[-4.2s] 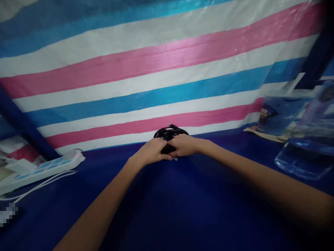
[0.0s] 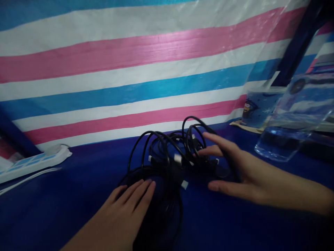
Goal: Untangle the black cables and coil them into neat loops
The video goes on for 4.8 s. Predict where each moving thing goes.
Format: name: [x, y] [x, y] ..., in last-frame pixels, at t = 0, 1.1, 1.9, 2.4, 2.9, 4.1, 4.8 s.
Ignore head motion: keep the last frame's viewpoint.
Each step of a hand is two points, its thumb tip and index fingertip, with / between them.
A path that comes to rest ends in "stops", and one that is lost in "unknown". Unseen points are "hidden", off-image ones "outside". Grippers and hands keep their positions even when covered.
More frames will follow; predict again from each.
thick black HDMI cable: [154, 157] hidden [147, 104] [183, 94] [187, 101] [194, 100] [179, 93]
coiled black HDMI cable: [152, 206] hidden [111, 174] stops
thin black cable: [201, 145] [208, 148] [216, 155] stops
right hand: [211, 181]/[199, 135] [209, 135]/[199, 118] [173, 94]/[177, 100] [214, 52]/[197, 46] outside [220, 25]/[200, 27] [198, 57]/[188, 63]

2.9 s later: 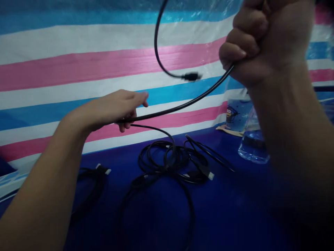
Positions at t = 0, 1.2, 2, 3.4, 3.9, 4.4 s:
thick black HDMI cable: [170, 112] [173, 111] [158, 105] [83, 163] [108, 115] [132, 30]
left hand: [152, 98]/[148, 112] [147, 135]/[126, 146] [133, 61]/[138, 74] unknown
right hand: outside/[261, 2] [186, 48]/[171, 48] [170, 75]/[164, 78] [113, 178]/[114, 178] [133, 101]/[128, 96] unknown

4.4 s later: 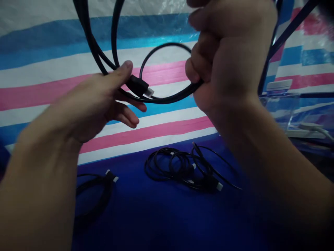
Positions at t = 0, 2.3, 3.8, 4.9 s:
thick black HDMI cable: [144, 66] [141, 111] [166, 102] [159, 67]
left hand: [134, 64]/[142, 89] [124, 94]/[127, 88] [154, 109]/[155, 104] [134, 76]/[139, 88]
right hand: [198, 27]/[197, 14] [137, 100]/[151, 86] [171, 87]/[174, 92] [172, 47]/[183, 51]

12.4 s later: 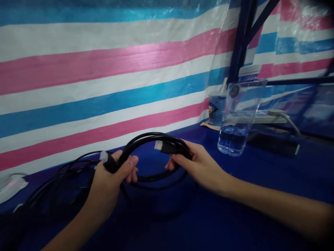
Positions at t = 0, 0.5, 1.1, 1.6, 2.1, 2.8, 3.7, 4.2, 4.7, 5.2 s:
thick black HDMI cable: [152, 159] [141, 168] [140, 187] [136, 181] [137, 183] [135, 180] [144, 187] [148, 190] [145, 186] [145, 187]
left hand: [136, 158]/[128, 179] [122, 177]/[125, 193] [124, 174]/[121, 201] [115, 168]/[100, 199] [112, 170]/[100, 202] [114, 165]/[103, 195] [123, 169]/[111, 200] [123, 176]/[103, 211] [123, 169]/[104, 204] [125, 167]/[111, 199]
right hand: [166, 154]/[165, 156] [156, 167]/[160, 172] [153, 173]/[153, 165] [161, 159]/[160, 165] [162, 163]/[163, 176] [164, 157]/[156, 152] [164, 154]/[156, 154] [160, 164]/[164, 172] [162, 156]/[164, 166] [161, 187]/[145, 211]

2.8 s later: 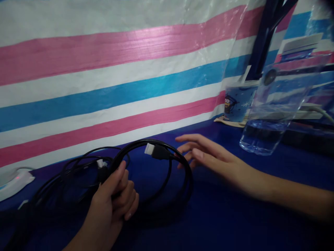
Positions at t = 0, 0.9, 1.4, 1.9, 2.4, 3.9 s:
thick black HDMI cable: [151, 180] [165, 190] [171, 194] [165, 188] [167, 191] [186, 185]
left hand: [127, 161]/[115, 197] [138, 167]/[124, 203] [141, 176]/[117, 217] [138, 168]/[117, 208] [139, 164]/[125, 202] [147, 167]/[154, 172]
right hand: [189, 154]/[175, 148] [186, 150]/[176, 151] [183, 163]/[188, 173] [184, 153]/[185, 165] [194, 193]/[175, 225] [187, 149]/[186, 144]

